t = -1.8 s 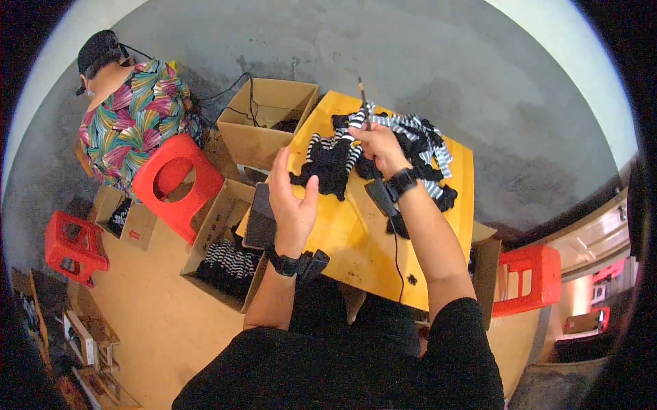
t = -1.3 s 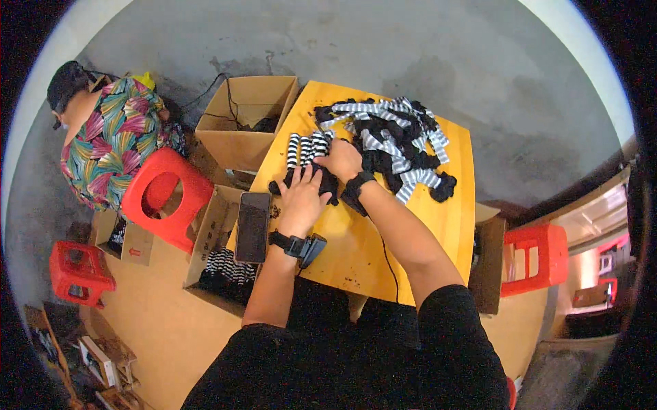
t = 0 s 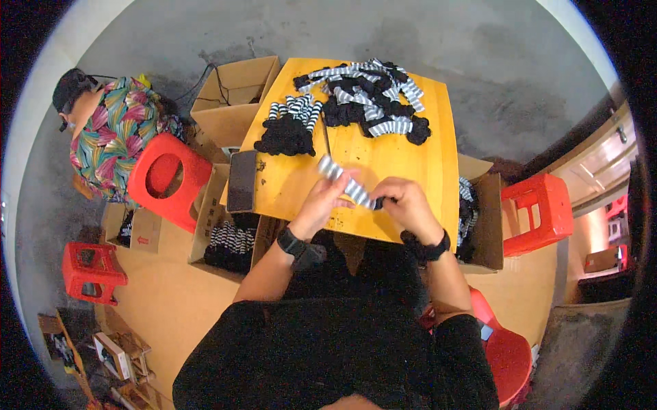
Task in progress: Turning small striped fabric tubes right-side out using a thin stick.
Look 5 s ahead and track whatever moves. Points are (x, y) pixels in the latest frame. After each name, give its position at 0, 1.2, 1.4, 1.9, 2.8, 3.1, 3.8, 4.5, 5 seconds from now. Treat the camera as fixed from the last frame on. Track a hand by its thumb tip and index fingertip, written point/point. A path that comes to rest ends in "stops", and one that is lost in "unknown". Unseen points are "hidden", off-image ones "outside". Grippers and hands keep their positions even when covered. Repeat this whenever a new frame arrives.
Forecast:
black-and-white striped fabric tube: (351, 188) (351, 204) (351, 200) (353, 195) (369, 200) (350, 215) (357, 227) (357, 219) (359, 218)
left hand: (344, 174)/(358, 178) (351, 215)/(352, 208) (353, 216)/(353, 209) (356, 218)/(356, 214) (367, 229)/(367, 226) (341, 205)/(340, 204) (349, 218)/(350, 214) (351, 222)/(353, 218) (353, 224)/(353, 219)
right hand: (388, 199)/(377, 194) (357, 217)/(361, 216) (359, 218)/(365, 214) (371, 215)/(376, 195) (375, 209)/(383, 193) (361, 218)/(360, 202) (363, 234)/(368, 212) (360, 226)/(363, 215) (362, 228)/(366, 221)

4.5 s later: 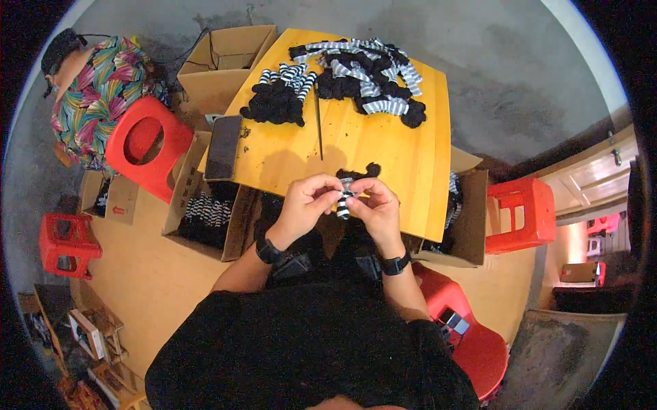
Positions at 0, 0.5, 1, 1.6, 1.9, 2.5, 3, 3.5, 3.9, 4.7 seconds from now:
black-and-white striped fabric tube: (346, 193) (349, 191) (338, 195) (339, 192) (335, 192) (341, 187) (324, 183) (343, 170) (341, 171) (354, 188)
left hand: (339, 196)/(341, 192) (341, 197)/(342, 192) (333, 185)/(332, 184) (332, 177)/(334, 177) (331, 176)/(333, 177) (332, 177)/(332, 176) (328, 179)/(333, 173) (329, 178)/(328, 169) (327, 176)/(326, 170) (341, 199)/(344, 193)
right hand: (348, 200)/(353, 190) (350, 203)/(355, 196) (351, 192)/(353, 194) (355, 187)/(356, 191) (348, 187)/(351, 190) (356, 183)/(358, 186) (334, 200)/(336, 171) (346, 185)/(348, 178) (347, 189)/(348, 179) (353, 196)/(360, 181)

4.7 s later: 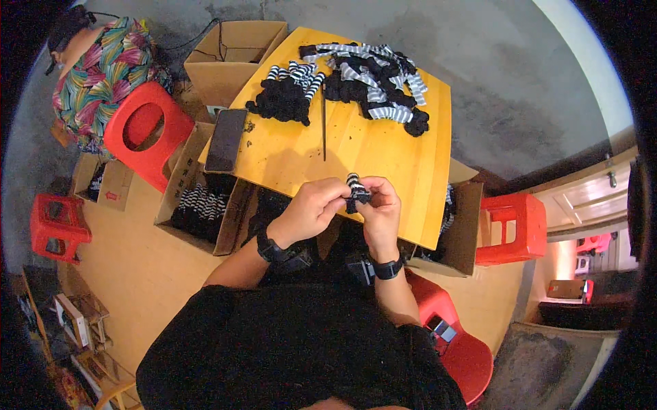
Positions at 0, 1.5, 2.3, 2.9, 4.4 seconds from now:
black-and-white striped fabric tube: (356, 192) (322, 168) (308, 169) (271, 151) (308, 160)
thin dark stick: (324, 126) (324, 126) (324, 126) (326, 123) (331, 198)
left hand: (343, 202)/(346, 196) (329, 167)/(341, 168) (301, 141)/(306, 160) (255, 126)/(265, 137) (294, 126)/(311, 154)
right hand: (354, 200)/(362, 185) (342, 173)/(350, 154) (322, 163)/(320, 132) (319, 133)/(323, 118) (342, 230)/(328, 228)

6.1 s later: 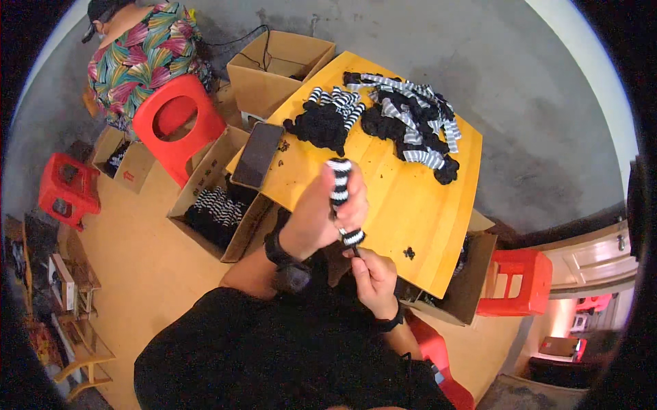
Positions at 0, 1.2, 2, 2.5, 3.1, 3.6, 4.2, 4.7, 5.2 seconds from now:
black-and-white striped fabric tube: (342, 197) (354, 214) (359, 253) (365, 209) (348, 180) (362, 210) (379, 189) (389, 212) (384, 207)
thin dark stick: (354, 247) (366, 262) (370, 257) (372, 254) (389, 226) (423, 182) (434, 187) (412, 181) (420, 190)
left hand: (319, 162)/(349, 194) (346, 208)/(371, 216) (367, 201)/(360, 234) (362, 184)/(378, 185) (346, 189)/(340, 166) (356, 217)/(366, 210) (374, 227)/(377, 214) (368, 219)/(373, 213) (372, 215)/(369, 210)
right hand: (358, 258)/(352, 255) (365, 266)/(360, 266) (356, 277)/(348, 275) (377, 257)/(361, 265) (396, 259)/(392, 265) (383, 227)/(384, 224) (398, 218)/(397, 220) (387, 222)/(391, 228) (381, 222)/(385, 222)

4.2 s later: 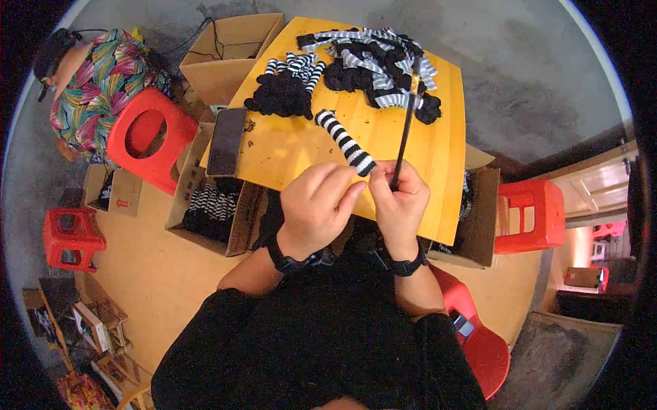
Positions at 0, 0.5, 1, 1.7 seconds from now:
black-and-white striped fabric tube: (346, 142) (366, 164) (358, 160) (349, 143)
thin dark stick: (407, 125) (380, 125) (392, 132) (389, 126)
right hand: (376, 168)/(376, 171) (366, 176)/(372, 181) (359, 177)/(364, 176) (367, 172)/(367, 174)

